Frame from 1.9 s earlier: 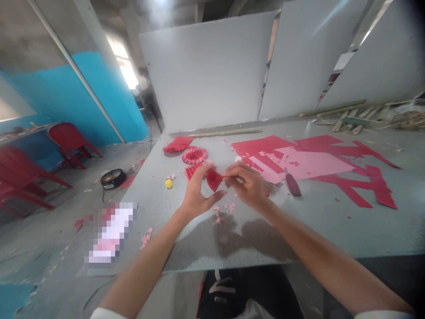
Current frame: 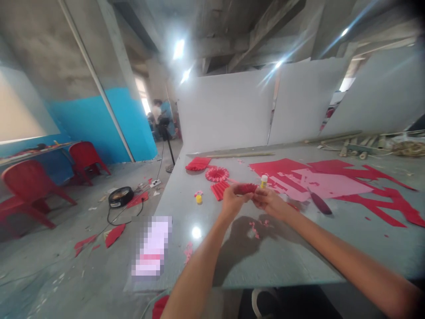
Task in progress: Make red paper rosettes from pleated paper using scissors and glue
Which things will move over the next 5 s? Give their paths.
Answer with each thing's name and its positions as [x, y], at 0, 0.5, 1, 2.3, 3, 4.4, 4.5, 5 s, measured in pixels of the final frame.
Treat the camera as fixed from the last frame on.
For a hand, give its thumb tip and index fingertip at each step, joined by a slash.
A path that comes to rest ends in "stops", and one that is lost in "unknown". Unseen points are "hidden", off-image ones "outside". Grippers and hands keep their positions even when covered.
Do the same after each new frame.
pleated red paper fan: [245, 189] [242, 191] [246, 189] [249, 199] [255, 202] [250, 193] [247, 191] [247, 189]
yellow and white glue stick: [263, 183] [263, 183] [263, 183] [263, 183] [263, 183] [277, 181] [272, 185] [270, 184]
left hand: [255, 194]/[249, 186] [250, 191]/[243, 187] [248, 191]/[241, 185] [250, 193]/[248, 199] [260, 202]/[257, 201] [255, 192]/[250, 187] [251, 189]/[246, 185] [253, 189]/[246, 187]
right hand: [253, 196]/[255, 198] [252, 194]/[251, 198] [256, 193]/[254, 195] [251, 198]/[253, 202] [261, 189]/[261, 181] [270, 181]/[271, 184] [262, 184]/[264, 189] [258, 191]/[262, 191]

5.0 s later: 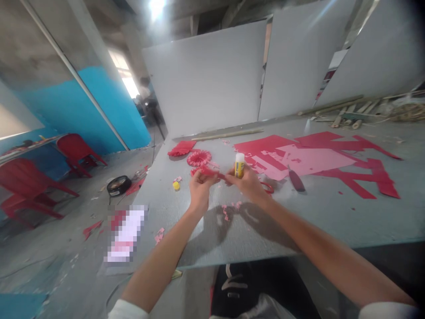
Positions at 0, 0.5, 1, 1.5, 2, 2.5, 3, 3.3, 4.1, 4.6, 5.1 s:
pleated red paper fan: [214, 175] [224, 180] [215, 173] [216, 185] [216, 194] stops
yellow and white glue stick: [239, 167] [245, 164] [237, 163] [233, 174] [223, 179] [219, 182] [218, 184] [222, 180] [218, 182] [223, 179] [221, 179]
left hand: [218, 174]/[213, 172] [225, 182]/[224, 181] [213, 177]/[213, 178] [213, 188]/[213, 189] [216, 192]/[216, 193] [214, 197]/[214, 193] stops
right hand: [225, 175]/[230, 176] [231, 171]/[235, 171] [232, 168]/[234, 162] [233, 175]/[236, 171] [220, 183]/[224, 182] [217, 186]/[220, 185] [219, 188]/[218, 185] [224, 184]/[223, 182] [217, 186]/[219, 184] [222, 181]/[223, 179] [219, 182]/[222, 180]

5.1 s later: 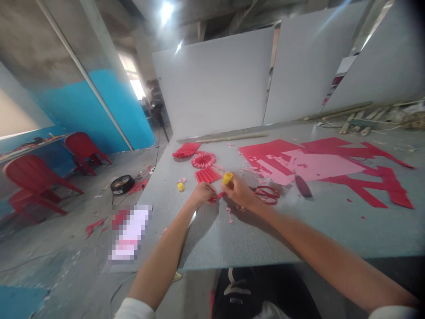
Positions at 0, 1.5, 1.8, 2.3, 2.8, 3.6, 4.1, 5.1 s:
pleated red paper fan: [218, 196] [216, 173] [216, 167] [217, 161] [234, 169] [231, 173] [229, 175] [227, 179]
yellow and white glue stick: [227, 181] [247, 170] [242, 172] [236, 174] stops
left hand: [217, 197]/[215, 193] [213, 179]/[212, 178] [209, 174]/[211, 171] [212, 172]/[211, 167] [225, 179]/[226, 176] [224, 177]/[219, 169] [226, 178]/[222, 172] [227, 182]/[225, 173]
right hand: [223, 184]/[227, 182] [247, 165]/[246, 170] [239, 172]/[240, 172] [237, 176]/[245, 161] [234, 173]/[234, 175] [229, 177]/[229, 178] [227, 180]/[227, 182] [224, 187]/[225, 188]

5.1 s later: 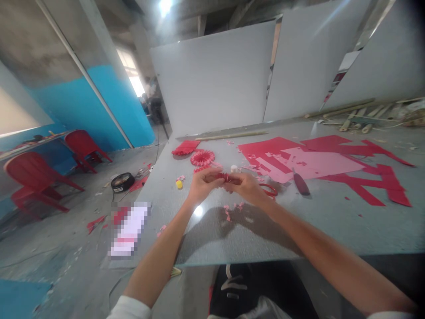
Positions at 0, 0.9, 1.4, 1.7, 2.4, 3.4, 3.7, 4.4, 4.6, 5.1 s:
left hand: [225, 180]/[223, 171] [220, 172]/[216, 168] [223, 177]/[217, 161] [227, 188]/[227, 169] [223, 182]/[223, 182] [225, 184]/[225, 184] [225, 183]/[225, 182] [226, 183]/[224, 183] stops
right hand: [222, 185]/[222, 186] [227, 180]/[225, 179] [229, 180]/[225, 179] [230, 181]/[226, 180] [230, 182]/[225, 180] stops

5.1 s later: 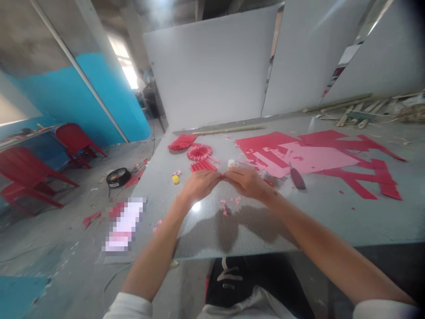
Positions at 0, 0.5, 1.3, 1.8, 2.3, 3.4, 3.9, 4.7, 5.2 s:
left hand: [221, 179]/[220, 179] [223, 188]/[221, 189] [225, 177]/[222, 187] [227, 182]/[219, 187] [226, 176]/[223, 181] [220, 176]/[220, 178] [217, 177]/[219, 178] [219, 175]/[219, 177] [214, 175]/[212, 171]
right hand: [227, 179]/[224, 181] [223, 183]/[230, 192] [221, 179]/[227, 189] [220, 181]/[229, 192] [222, 177]/[228, 188] [222, 177]/[222, 180] unknown

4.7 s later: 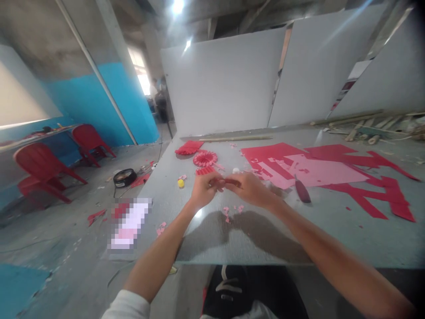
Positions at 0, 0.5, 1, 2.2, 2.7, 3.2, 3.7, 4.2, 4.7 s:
pleated red paper fan: [226, 182] [226, 184] [228, 183] [227, 181] [230, 172] [234, 168] [235, 168] [236, 170] [239, 170]
left hand: [224, 182]/[224, 184] [219, 181]/[218, 177] [143, 216]/[131, 204] [228, 180]/[226, 180] [230, 177]/[228, 175] [230, 175]/[226, 169] [233, 178]/[229, 175] [233, 181]/[228, 183] [233, 181]/[230, 179]
right hand: [225, 184]/[225, 186] [231, 187]/[237, 195] [233, 185]/[242, 193] [229, 184]/[227, 185] [233, 178]/[232, 178] [239, 171]/[239, 174] [240, 170]/[240, 172] stops

